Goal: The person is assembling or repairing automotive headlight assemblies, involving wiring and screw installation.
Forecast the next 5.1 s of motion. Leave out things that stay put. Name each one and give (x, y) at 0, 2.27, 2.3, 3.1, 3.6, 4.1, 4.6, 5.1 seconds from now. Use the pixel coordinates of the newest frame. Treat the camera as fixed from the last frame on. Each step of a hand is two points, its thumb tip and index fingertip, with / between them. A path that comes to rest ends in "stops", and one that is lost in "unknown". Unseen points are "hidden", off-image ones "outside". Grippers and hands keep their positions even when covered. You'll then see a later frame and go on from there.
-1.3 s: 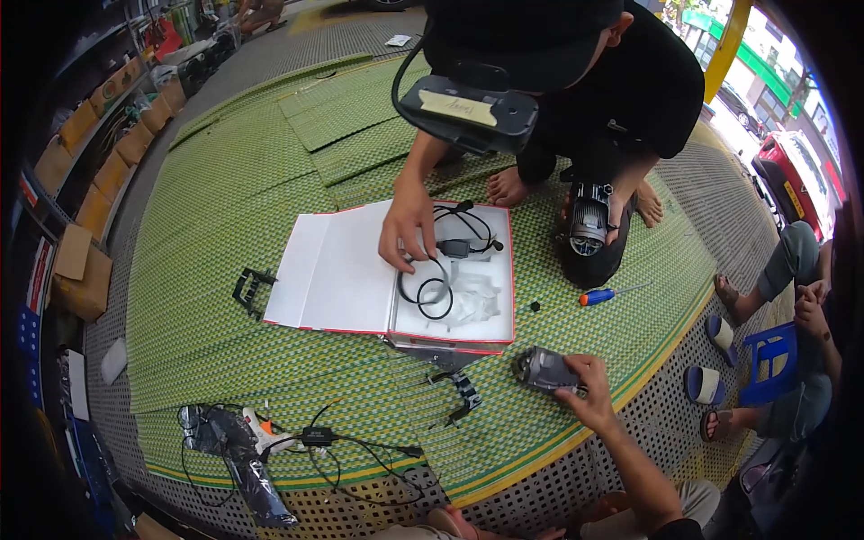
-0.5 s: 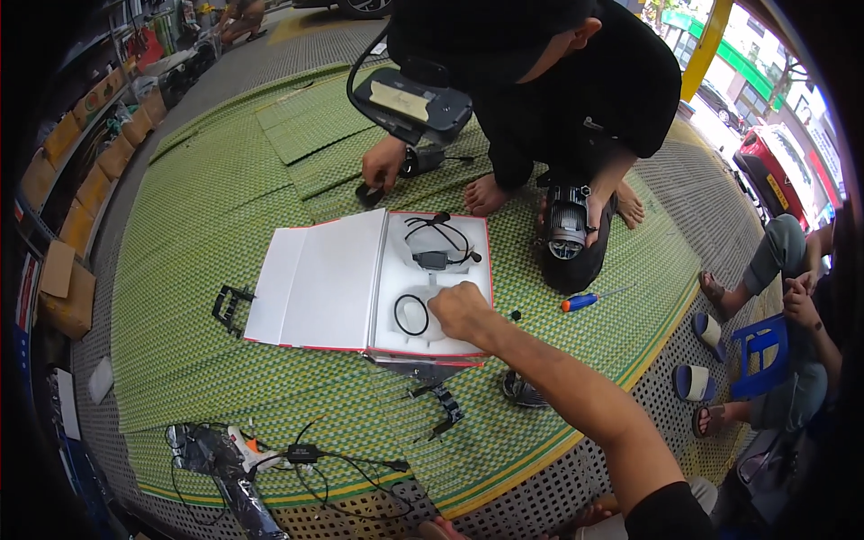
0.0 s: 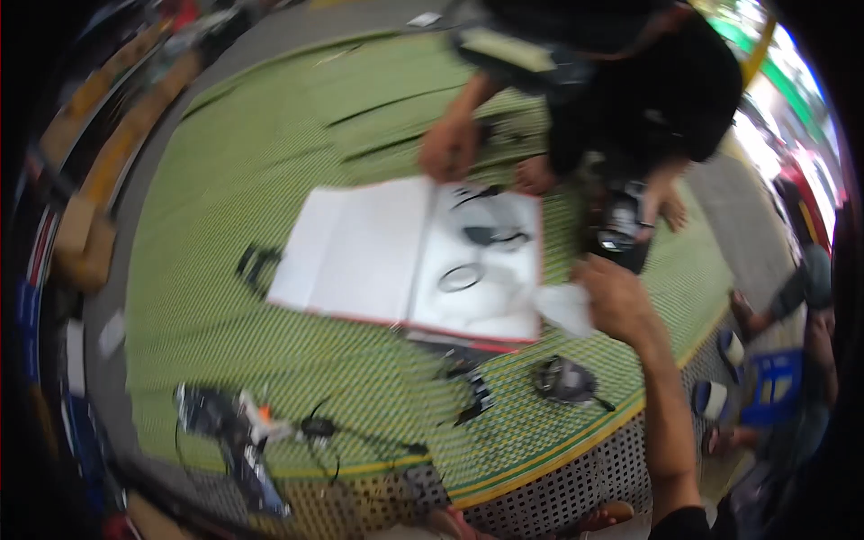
grey projector lens unit: (564, 381) (547, 425) (548, 425) (563, 431) stops
red and white product box: (462, 267) (462, 267) (462, 267) (462, 267) (476, 250) (441, 271) (356, 287) (372, 292)
white foam wrap: (564, 308) (749, 285) stops
black metal mounting bracket: (474, 391) (474, 391) (474, 391) (475, 416) (497, 406) stops
right hand: (603, 297)/(592, 277) (554, 443)/(561, 403) (552, 445)/(560, 404) (485, 434)/(486, 416) (516, 328)/(520, 295) (450, 361)/(446, 343) (346, 381)/(344, 353) (572, 359)/(586, 337)

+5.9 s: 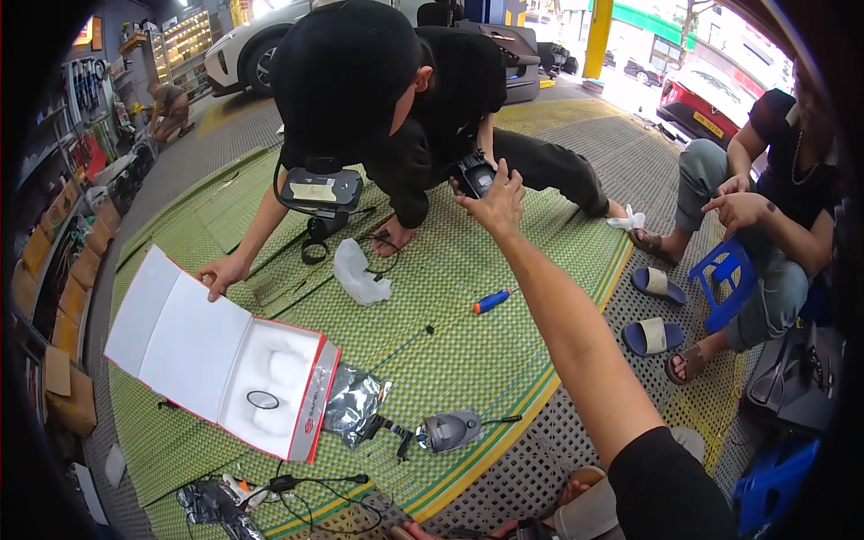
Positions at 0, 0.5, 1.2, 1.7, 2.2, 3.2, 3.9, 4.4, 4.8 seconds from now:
red and white product box: (270, 385) (270, 385) (270, 385) (270, 385) (270, 385) (270, 385) (284, 388) (307, 376) (241, 441)
black finned headlight projector: (475, 177) (504, 205) (653, 360) (694, 415) (669, 479) (522, 333) stops
left hand: outside outside outside/(515, 535) outside/(512, 539) outside/(507, 536) outside outside/(545, 536) (576, 533)/(563, 520) (564, 534)/(548, 525)
right hand: (460, 200)/(505, 158) (489, 232)/(527, 183) (634, 395)/(577, 293) (681, 362)/(598, 344) (675, 450)/(640, 424) (515, 352)/(539, 311) (319, 418)/(329, 425) (348, 381)/(350, 363) (188, 389)/(194, 390)

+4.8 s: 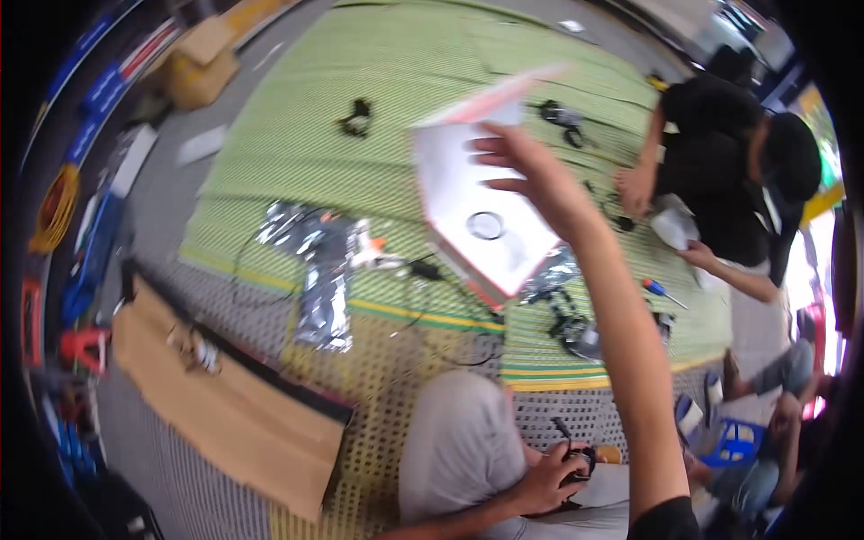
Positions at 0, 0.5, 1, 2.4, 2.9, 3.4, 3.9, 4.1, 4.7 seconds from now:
red and white product box: (483, 209) (505, 226) (517, 219) (508, 222) stops
black projector unit with cable: (578, 464) (579, 476) (576, 475) (565, 473) stops
left hand: (583, 487)/(585, 471) (582, 500)/(584, 481) (579, 505)/(591, 476) (567, 485)/(567, 470) (559, 478)/(563, 464) stops
right hand: (527, 135)/(498, 137) (527, 267)/(539, 253) (528, 266)/(537, 250) (613, 329)/(632, 306) (578, 367)/(605, 340) (588, 362)/(597, 342) stops

